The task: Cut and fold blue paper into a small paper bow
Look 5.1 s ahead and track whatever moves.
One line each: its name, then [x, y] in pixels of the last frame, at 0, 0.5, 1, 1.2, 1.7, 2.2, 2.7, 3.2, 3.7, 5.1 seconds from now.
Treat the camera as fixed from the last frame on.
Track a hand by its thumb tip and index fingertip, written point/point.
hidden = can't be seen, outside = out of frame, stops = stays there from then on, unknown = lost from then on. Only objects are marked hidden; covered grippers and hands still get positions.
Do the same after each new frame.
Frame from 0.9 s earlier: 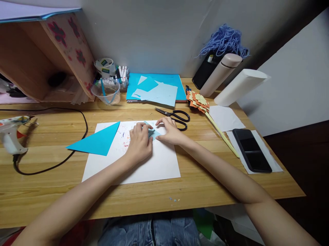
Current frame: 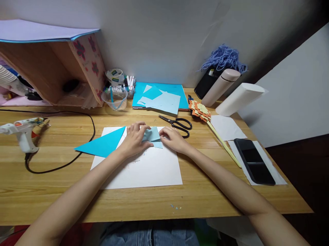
small folded light blue paper: [154, 136] [151, 135] [151, 136] [150, 133] [148, 135] [145, 134] [146, 133] [145, 134] [149, 135] [149, 137]
left hand: [152, 143]/[150, 130] [153, 147]/[149, 147] unknown
right hand: [162, 137]/[160, 138] [161, 139]/[160, 139] [161, 143]/[157, 145] [163, 139]/[157, 139] [161, 142]/[154, 141] [159, 148]/[149, 143] [161, 149]/[149, 142] [162, 146]/[154, 147] [158, 143]/[154, 141] [153, 146]/[150, 147]

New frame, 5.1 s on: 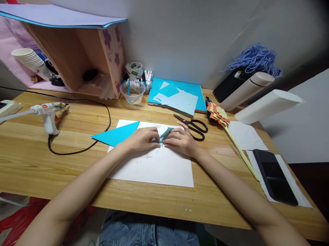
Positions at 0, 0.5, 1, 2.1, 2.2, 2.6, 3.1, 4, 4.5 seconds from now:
left hand: [160, 145]/[159, 144] [159, 143]/[158, 143] [159, 142]/[158, 143] [156, 141]/[155, 141] [156, 140]/[156, 139] [154, 139]/[156, 139] [156, 140]/[156, 139] [158, 140]/[156, 140] [159, 138]/[156, 140]
right hand: [167, 144]/[164, 143] [167, 145]/[162, 150] [165, 145]/[163, 146] [162, 141]/[164, 142] [162, 140]/[164, 141] [161, 138]/[163, 140] stops

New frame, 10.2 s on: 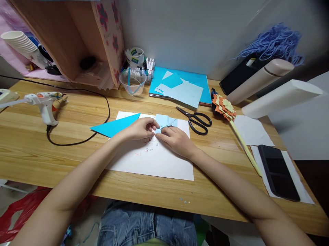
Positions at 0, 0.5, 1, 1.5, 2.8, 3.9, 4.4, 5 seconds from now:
left hand: [152, 134]/[158, 130] [151, 134]/[158, 130] [150, 132]/[159, 129] [158, 142]/[170, 124] [161, 127]/[160, 115] [165, 137]/[162, 138] [164, 132]/[161, 135] [163, 132]/[160, 134]
right hand: [162, 137]/[158, 137] [167, 134]/[167, 139] [184, 123]/[180, 126] [178, 126]/[171, 127] [166, 130]/[167, 123] [170, 137]/[171, 136] [171, 135]/[172, 134] [171, 133]/[172, 134]

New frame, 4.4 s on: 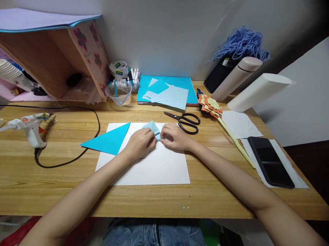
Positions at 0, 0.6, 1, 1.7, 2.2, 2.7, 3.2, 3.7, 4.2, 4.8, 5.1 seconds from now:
left hand: [155, 139]/[153, 142] [155, 138]/[152, 141] [154, 138]/[152, 141] [157, 139]/[153, 141] [158, 140]/[154, 141] [157, 140]/[154, 142] [156, 138]/[153, 141] [156, 138]/[153, 140] [156, 138]/[152, 131] stops

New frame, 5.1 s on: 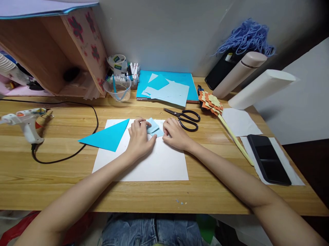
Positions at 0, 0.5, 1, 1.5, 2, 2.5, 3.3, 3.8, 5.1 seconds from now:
left hand: [155, 135]/[151, 126] [155, 135]/[150, 124] [154, 136]/[145, 116] [151, 135]/[147, 118] [155, 134]/[150, 133] [155, 136]/[151, 132] [148, 126]/[146, 129] [149, 134]/[146, 130] [141, 136]/[141, 138]
right hand: [165, 134]/[166, 134] [160, 136]/[165, 135] [165, 133]/[168, 133] [165, 131]/[163, 132] [162, 135]/[156, 131] [166, 138]/[157, 134] [162, 133]/[156, 129] [156, 140]/[154, 144] [153, 136]/[151, 138]

